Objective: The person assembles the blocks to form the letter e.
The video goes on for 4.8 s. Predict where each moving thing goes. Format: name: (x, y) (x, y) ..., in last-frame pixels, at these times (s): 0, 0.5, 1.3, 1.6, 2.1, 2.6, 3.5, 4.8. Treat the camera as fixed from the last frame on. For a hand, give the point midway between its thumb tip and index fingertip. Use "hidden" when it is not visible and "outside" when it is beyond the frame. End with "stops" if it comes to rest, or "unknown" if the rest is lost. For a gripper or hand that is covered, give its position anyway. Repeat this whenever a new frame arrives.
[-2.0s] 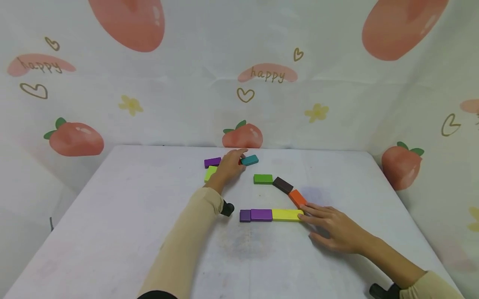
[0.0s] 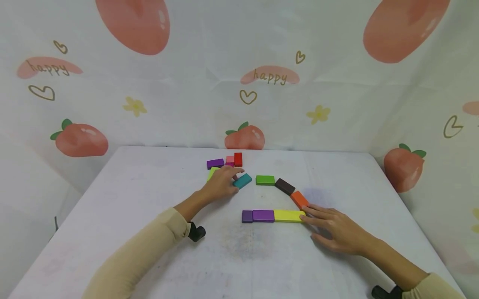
left hand: (239, 181) (239, 189) (240, 194) (242, 193) (243, 192) (243, 191) (239, 169) (236, 179)

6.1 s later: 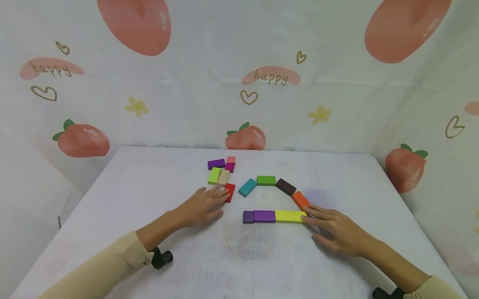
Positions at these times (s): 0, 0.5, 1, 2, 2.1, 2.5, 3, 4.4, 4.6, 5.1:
red block: (230, 193) (230, 200) (230, 200) (237, 206) stops
left hand: (224, 206) (224, 208) (224, 204) (233, 211) (233, 211) (235, 211) (235, 210) (220, 177) (221, 179) (221, 185)

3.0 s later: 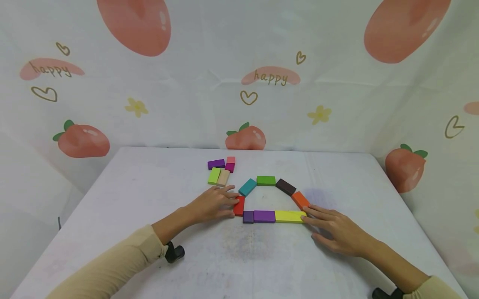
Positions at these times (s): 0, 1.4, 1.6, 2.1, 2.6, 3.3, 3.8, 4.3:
beige wooden block: (224, 177) (224, 177) (225, 178) (224, 181) (222, 188) (221, 200) (220, 211) (223, 219)
left hand: (235, 210) (220, 177) (221, 179) (221, 185) (218, 192) (216, 208) (216, 219) (219, 229)

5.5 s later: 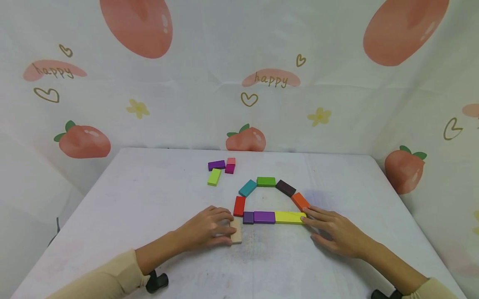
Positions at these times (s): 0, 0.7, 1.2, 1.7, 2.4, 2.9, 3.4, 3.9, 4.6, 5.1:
lime green block: (214, 177) (214, 177) (214, 177) (214, 177) (214, 177) (214, 177) (214, 177) (216, 178) (215, 183) (213, 188)
left hand: (232, 241) (234, 238) (235, 237) (235, 237) (235, 237) (234, 228) (216, 184) (212, 176) (211, 187) (209, 194)

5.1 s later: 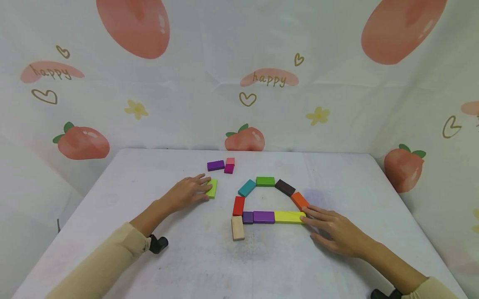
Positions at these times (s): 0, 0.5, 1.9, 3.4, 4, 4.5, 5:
lime green block: (212, 189) (212, 196) (234, 215) (246, 256) stops
left hand: (208, 194) (208, 202) (231, 223) (244, 264) (241, 260) stops

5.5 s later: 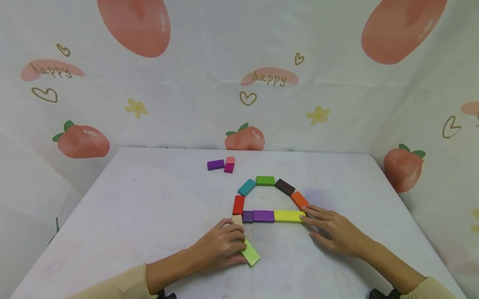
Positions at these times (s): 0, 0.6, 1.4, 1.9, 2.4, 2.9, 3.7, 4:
purple block: (216, 164) (216, 164) (216, 164) (216, 164) (216, 165) (215, 165) (220, 170) (235, 179)
left hand: (245, 259) (246, 258) (221, 182) (209, 160) (207, 160) (207, 161) (212, 165) (227, 175)

